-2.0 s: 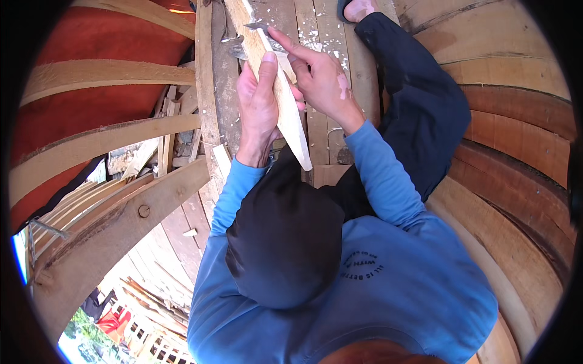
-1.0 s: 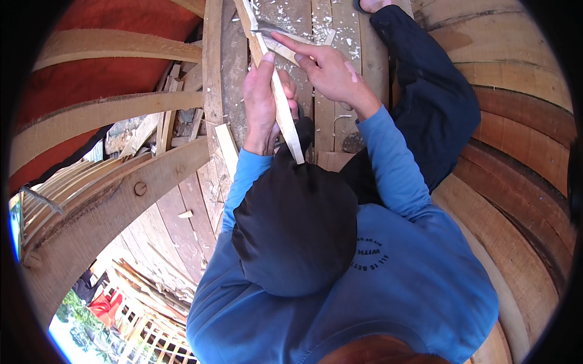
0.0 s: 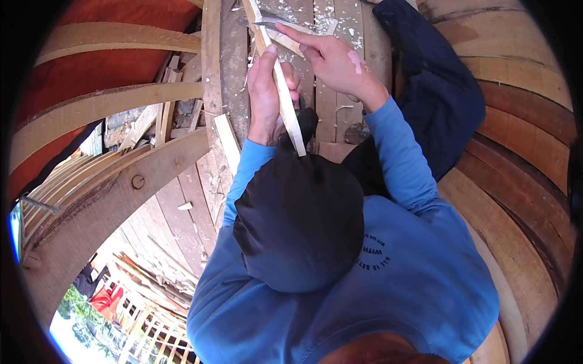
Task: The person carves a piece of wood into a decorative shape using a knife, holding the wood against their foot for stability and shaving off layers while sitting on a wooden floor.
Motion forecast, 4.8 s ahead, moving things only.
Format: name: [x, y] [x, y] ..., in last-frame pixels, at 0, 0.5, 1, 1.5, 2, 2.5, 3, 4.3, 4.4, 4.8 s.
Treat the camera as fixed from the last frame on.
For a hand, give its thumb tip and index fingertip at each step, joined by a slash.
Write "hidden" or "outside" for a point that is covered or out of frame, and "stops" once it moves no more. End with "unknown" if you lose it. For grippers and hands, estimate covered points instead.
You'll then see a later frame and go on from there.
pale carved wood piece: [265, 47] [265, 47] [269, 46] [268, 45] [272, 45] [272, 45] [277, 35] [271, 57] [276, 67] [291, 71]
curved carving knife: [275, 25] [278, 24] [277, 28] [282, 23] [281, 26] [291, 18] [352, 33] [335, 35] [330, 38] [335, 39]
left hand: [268, 46]/[282, 59] [267, 46]/[286, 53] [272, 48]/[286, 56] [271, 45]/[288, 66] [276, 47]/[288, 55] [271, 43]/[292, 67] [289, 47]/[294, 43] [307, 61]/[300, 52] [308, 56]/[302, 45] [249, 65]/[295, 97]
right hand: [306, 48]/[277, 25] [290, 67]/[277, 27] [304, 50]/[278, 27] [300, 62]/[280, 29] [309, 47]/[283, 28] [298, 51]/[299, 19] [332, 36]/[356, 2] [315, 54]/[328, 2] [314, 57]/[324, 3] [328, 54]/[314, 13]

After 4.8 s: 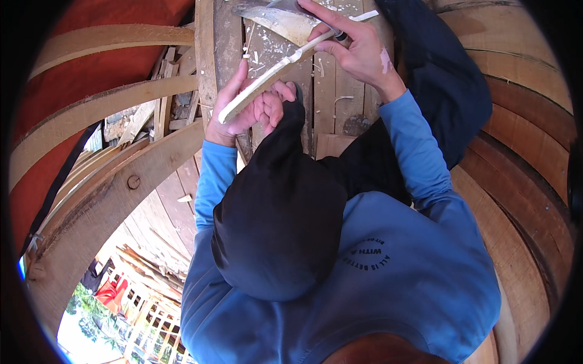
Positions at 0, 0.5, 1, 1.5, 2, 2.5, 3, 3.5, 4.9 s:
pale carved wood piece: [284, 64] [258, 43] [259, 44] [267, 49] [285, 48] [297, 56] [297, 59] [295, 62] [289, 45]
curved carving knife: [332, 29] [303, 34] [285, 57] [286, 61] [298, 64] [307, 71] [303, 68] [303, 72] [303, 66]
left hand: [240, 58]/[289, 90] [254, 66]/[270, 69] [266, 67]/[279, 75] [287, 84]/[288, 81] [299, 86]/[297, 88] [309, 99]/[310, 97] [308, 96]/[308, 96] [306, 97]/[306, 96] [311, 89]/[305, 89]
right hand: [323, 45]/[307, 2] [321, 54]/[303, 25] [319, 77]/[291, 54] [318, 80]/[292, 61] [323, 76]/[301, 59] [330, 82]/[307, 68] [326, 85]/[309, 66] [326, 83]/[305, 69] [321, 77]/[303, 64]

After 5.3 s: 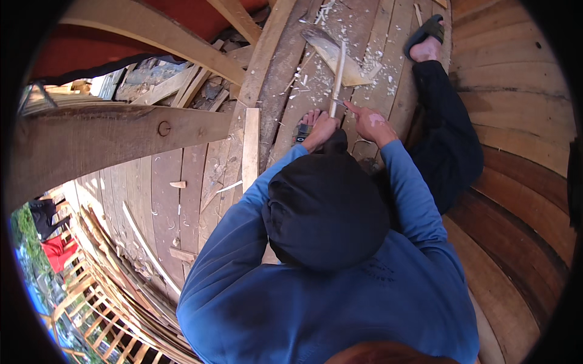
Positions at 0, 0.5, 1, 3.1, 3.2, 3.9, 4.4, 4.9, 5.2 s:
pale carved wood piece: [338, 82] [333, 85] [335, 90] [331, 93] stops
right hand: [359, 116]/[346, 102] [353, 121]/[345, 106] [361, 120]/[347, 106] [348, 120]/[341, 103] [349, 120]/[342, 103] [351, 122]/[348, 105] [355, 121]/[345, 104] [363, 119]/[345, 103] [360, 120]/[347, 98]

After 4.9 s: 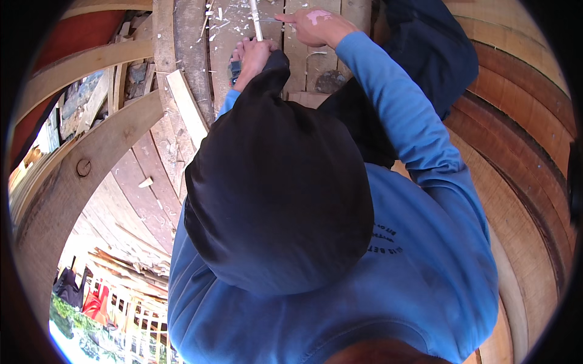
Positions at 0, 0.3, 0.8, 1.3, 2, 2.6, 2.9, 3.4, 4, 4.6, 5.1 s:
pale carved wood piece: [255, 15] [254, 16] [255, 17] [252, 15] [256, 17] [252, 6] [252, 3] [249, 3] [243, 4] [233, 5] [246, 9]
curved carving knife: [274, 20] [270, 19] [271, 17] [268, 20] [265, 16] [320, 7] outside outside [299, 2] [270, 17] [270, 21]
left hand: [269, 52]/[270, 52] [267, 49]/[266, 49] [270, 51]/[269, 50] [267, 48]/[265, 47] [268, 48]/[267, 46] [276, 30]/[258, 25] [274, 27]/[257, 24] [269, 27]/[252, 22] [262, 34]/[257, 32] [260, 36]/[253, 38] [264, 37]/[261, 45]
right hand: [303, 28]/[275, 17] [300, 30]/[274, 12] [284, 21]/[292, 23] [285, 28]/[279, 17] [281, 31]/[275, 18] [300, 15]/outside outside [271, 6]/outside [296, 9]/outside [291, 31]/[271, 13] [294, 34]/[273, 17]

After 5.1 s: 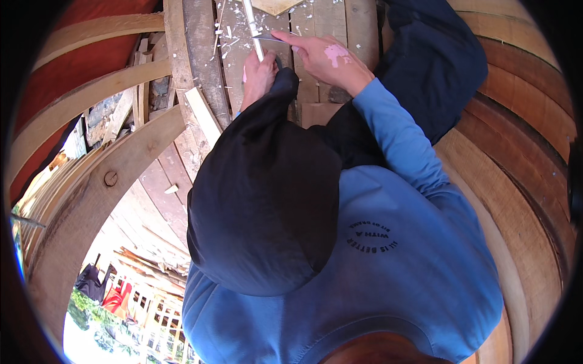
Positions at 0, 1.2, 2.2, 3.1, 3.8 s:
pale carved wood piece: [252, 26] [269, 32] [260, 34] [268, 35] [265, 37]
left hand: [273, 52]/[271, 60] [280, 62]/[273, 62] stops
right hand: [298, 49]/[276, 34] [304, 53]/[287, 38] [293, 52]/[277, 38] stops

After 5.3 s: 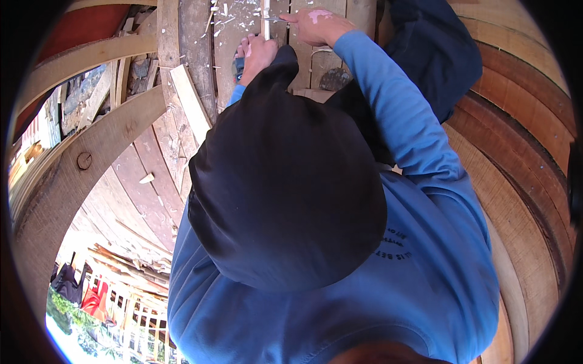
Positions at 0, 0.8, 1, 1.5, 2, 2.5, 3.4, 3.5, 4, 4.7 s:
right hand: [301, 27]/[279, 16] [295, 28]/[281, 19] [296, 32]/[285, 19] [295, 32]/[284, 17] [300, 31]/[283, 19] [293, 36]/[280, 26] [293, 34]/[281, 22] [296, 34]/[284, 21] [292, 28]/[277, 17] [291, 28]/[282, 16]

